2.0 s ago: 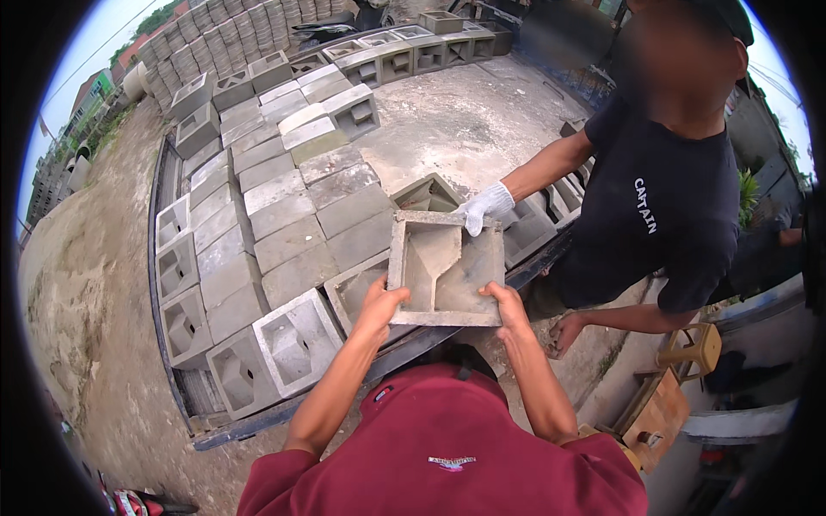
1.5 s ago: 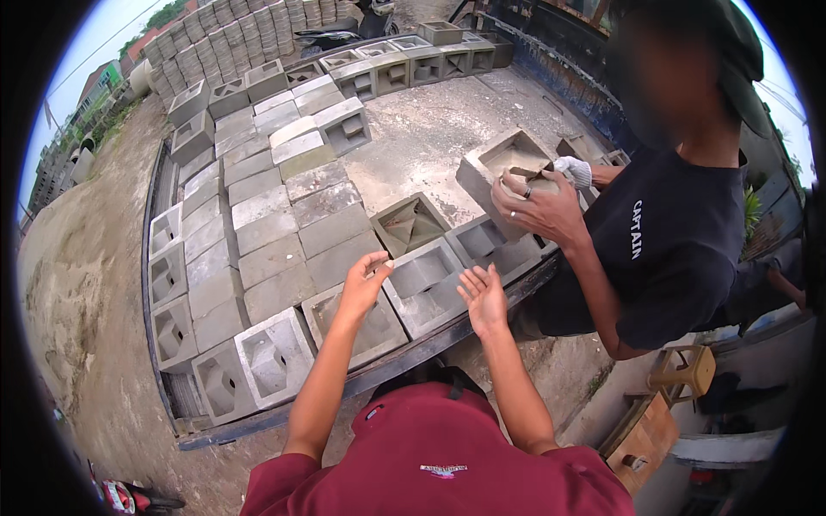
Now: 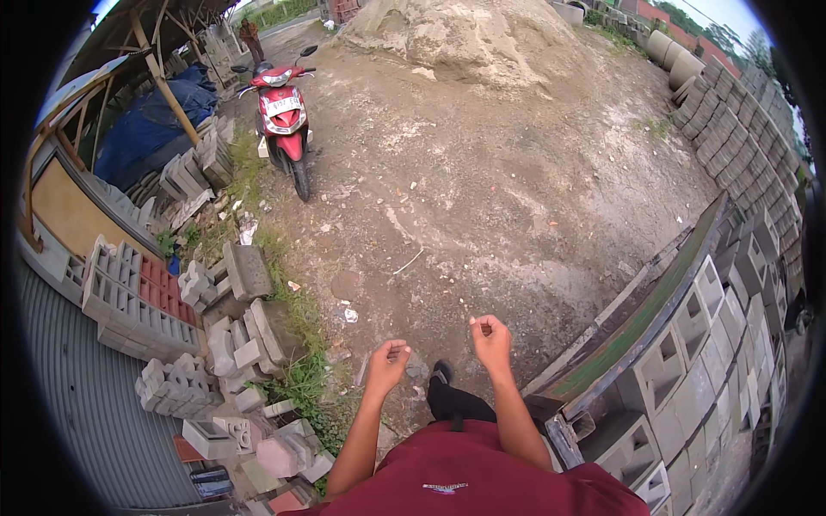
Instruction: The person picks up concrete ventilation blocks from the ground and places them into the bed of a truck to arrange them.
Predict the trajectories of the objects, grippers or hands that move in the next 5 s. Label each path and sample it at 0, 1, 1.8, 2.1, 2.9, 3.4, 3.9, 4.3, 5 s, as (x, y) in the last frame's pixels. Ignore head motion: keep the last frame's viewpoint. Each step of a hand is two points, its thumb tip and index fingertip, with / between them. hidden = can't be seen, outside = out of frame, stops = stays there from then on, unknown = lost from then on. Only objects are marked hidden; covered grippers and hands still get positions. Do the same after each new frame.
left hand: (410, 349)/(407, 343) (515, 128)/(513, 130) (587, 87)/(584, 88) (598, 68)/(596, 69) (619, 50)/(618, 52) (621, 35)/(620, 36) (625, 33)/(624, 34) (621, 31)/(620, 32) (613, 20)/(612, 22)
right hand: (476, 318)/(478, 325) (550, 148)/(550, 155) (610, 92)/(612, 96) (617, 77)/(618, 80) (631, 53)/(632, 55) (631, 40)/(633, 41) (633, 37)/(633, 39) (629, 33)/(630, 35) (623, 24)/(623, 25)

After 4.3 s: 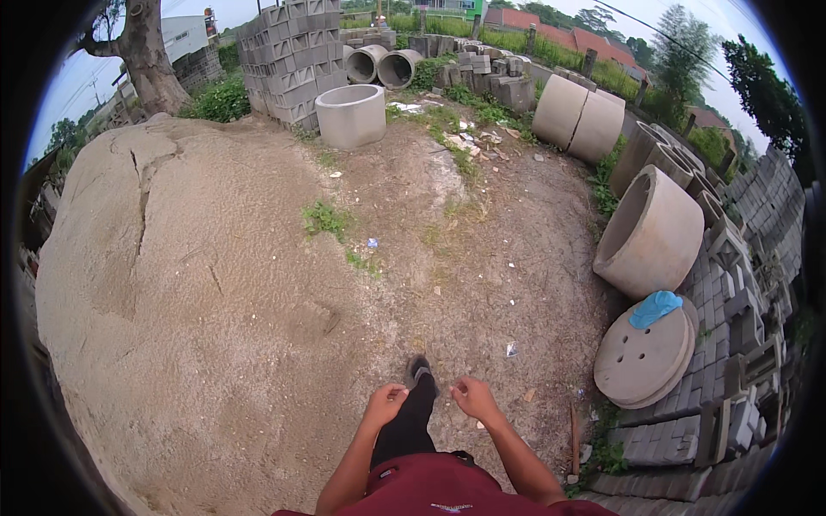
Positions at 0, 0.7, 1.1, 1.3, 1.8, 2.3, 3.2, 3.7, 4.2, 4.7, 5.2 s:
left hand: (407, 392)/(403, 388) (417, 179)/(414, 183) (418, 119)/(417, 122) (411, 105)/(409, 109) (404, 81)/(403, 84) (399, 60)/(398, 62) (364, 56)/(363, 58) (349, 55)/(348, 57) (322, 55)/(321, 57) (315, 71)/(315, 73) (302, 90)/(304, 94)
right hand: (453, 387)/(458, 384) (458, 178)/(461, 181) (442, 116)/(445, 118) (433, 98)/(436, 99) (423, 83)/(425, 86) (412, 59)/(413, 61) (376, 53)/(376, 54) (350, 52)/(351, 52) (332, 52)/(333, 53) (315, 67)/(313, 68) (301, 90)/(300, 92)

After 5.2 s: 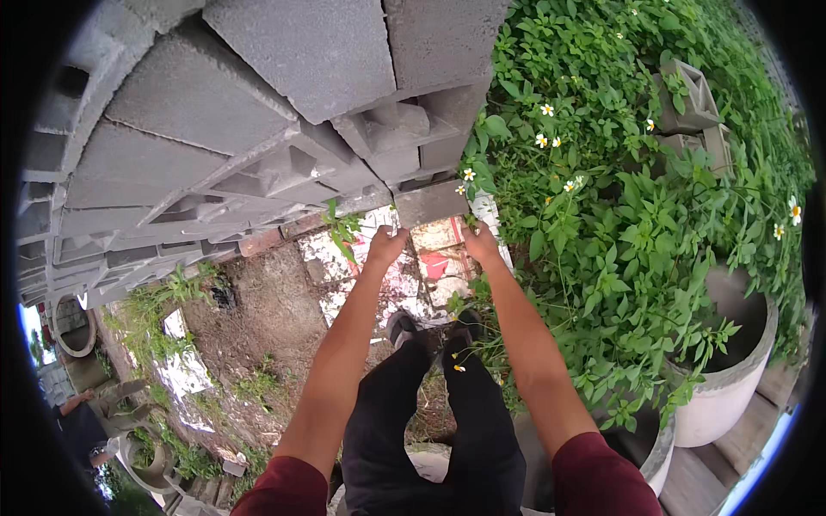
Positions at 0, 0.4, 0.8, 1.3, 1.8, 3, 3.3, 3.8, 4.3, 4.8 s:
square concrete ventilation block with dirt-stained edge: (431, 204) (439, 206) (443, 221) (443, 253) (358, 378) (145, 488) (117, 452) (85, 406) (65, 364) (51, 326)
left hand: (422, 225)/(405, 224) (414, 202)/(399, 202) (411, 212)/(408, 222) (425, 266)/(421, 265) (348, 422)/(326, 394) (160, 510)/(164, 502) (128, 473)/(130, 465) (89, 422)/(92, 416) (67, 377)/(70, 371) (51, 336)/(55, 332)
right hand: (477, 225)/(492, 220) (455, 203)/(475, 191) (469, 200)/(481, 209) (467, 257)/(475, 253) (379, 383)/(401, 345) (134, 480)/(133, 466) (107, 441)/(108, 434) (81, 400)/(82, 395) (62, 358)/(63, 354) (48, 321)/(49, 316)

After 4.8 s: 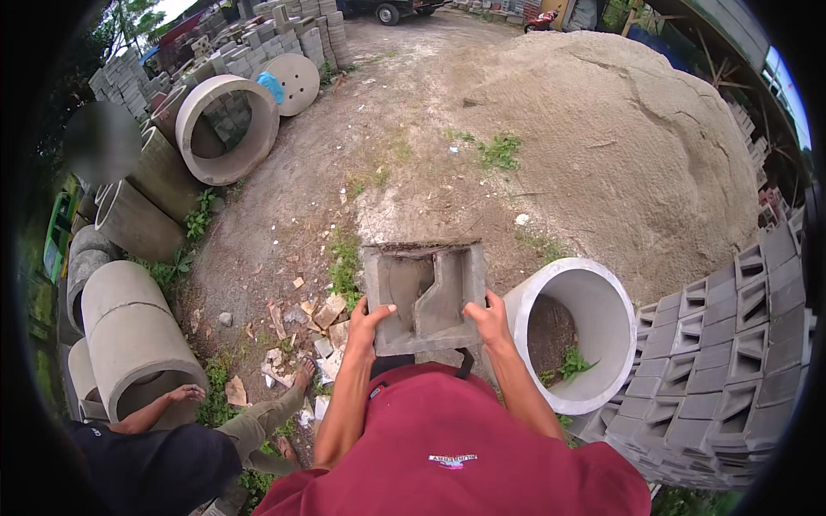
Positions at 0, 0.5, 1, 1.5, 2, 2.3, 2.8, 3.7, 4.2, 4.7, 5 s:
square concrete ventilation block with dirt-stained edge: (425, 297) (401, 172) (408, 93) (415, 51) (424, 33) (425, 26) (429, 16) (433, 4) (441, 2) outside outside
left hand: (391, 310)/(384, 296) (373, 173)/(370, 175) (389, 92)/(385, 99) (401, 48)/(396, 58) (412, 33)/(407, 40) (415, 25)/(411, 31) (420, 15)/(415, 21) (427, 3)/(424, 7) (435, 1)/(433, 4) outside/(440, 0) outside
right hand: (467, 310)/(465, 295) (431, 178)/(435, 172) (432, 92)/(433, 94) (432, 51)/(433, 54) (436, 32)/(436, 34) (437, 26)/(437, 27) (439, 14)/(440, 16) (441, 4)/(441, 5) (447, 2)/(447, 3) outside/(452, 0) outside

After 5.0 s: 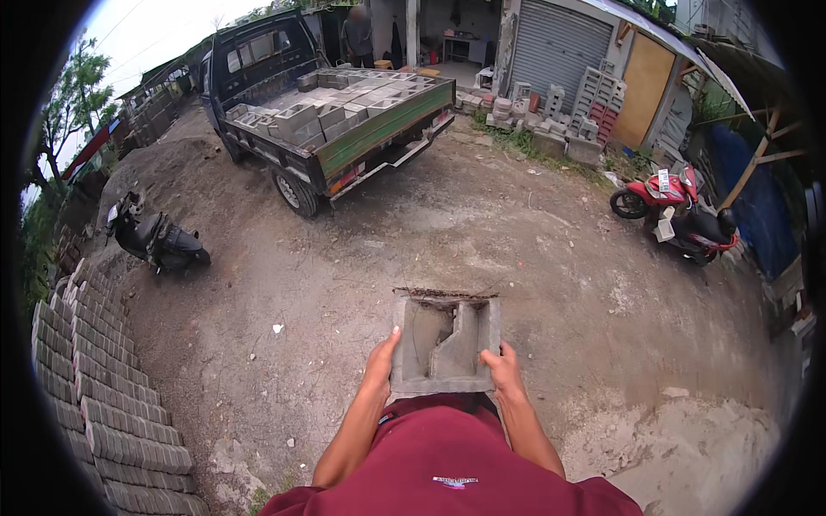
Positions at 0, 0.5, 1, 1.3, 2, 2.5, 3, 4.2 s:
square concrete ventilation block with dirt-stained edge: (445, 341) (481, 200) (481, 134) (484, 108) (488, 78) (470, 63) (439, 58) (368, 56)
left hand: (396, 331)/(409, 336) (447, 201)/(455, 212) (461, 141)/(460, 152) (472, 116)/(466, 127) (480, 88)/(476, 93) (464, 71)/(458, 77) (438, 66)/(433, 73) (372, 61)/(367, 67)
right hand: (482, 357)/(481, 345) (502, 221)/(501, 218) (498, 155)/(498, 154) (500, 127)/(500, 127) (500, 89)/(499, 89) (481, 73)/(479, 72) (446, 64)/(443, 64) (369, 60)/(363, 62)

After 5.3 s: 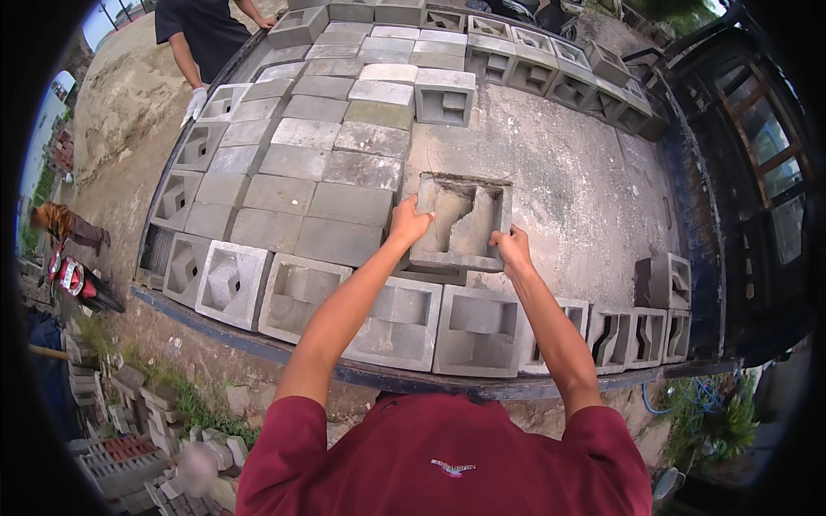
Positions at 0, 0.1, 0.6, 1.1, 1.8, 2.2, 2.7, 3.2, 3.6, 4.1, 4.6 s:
square concrete ventilation block with dirt-stained edge: (462, 222) (455, 229) (446, 237) (433, 244) (430, 244) (427, 239) stops
left hand: (430, 216)/(422, 200) (426, 223)/(417, 208) (442, 219)/(431, 183) (431, 220)/(428, 207) (430, 223)/(425, 207) (398, 237)/(394, 208) (286, 336)/(272, 321) (184, 383)/(175, 374) (162, 366)/(158, 362) (128, 312)/(129, 313) (129, 218)/(131, 216)
right hand: (492, 239)/(491, 231) (484, 249)/(483, 239) (471, 257)/(472, 246) (454, 265)/(463, 251) (454, 264)/(467, 250) (455, 257)/(478, 240) (358, 314)/(363, 291) (205, 343)/(205, 326) (155, 334)/(156, 330) (129, 271)/(133, 269) (149, 209)/(155, 206)

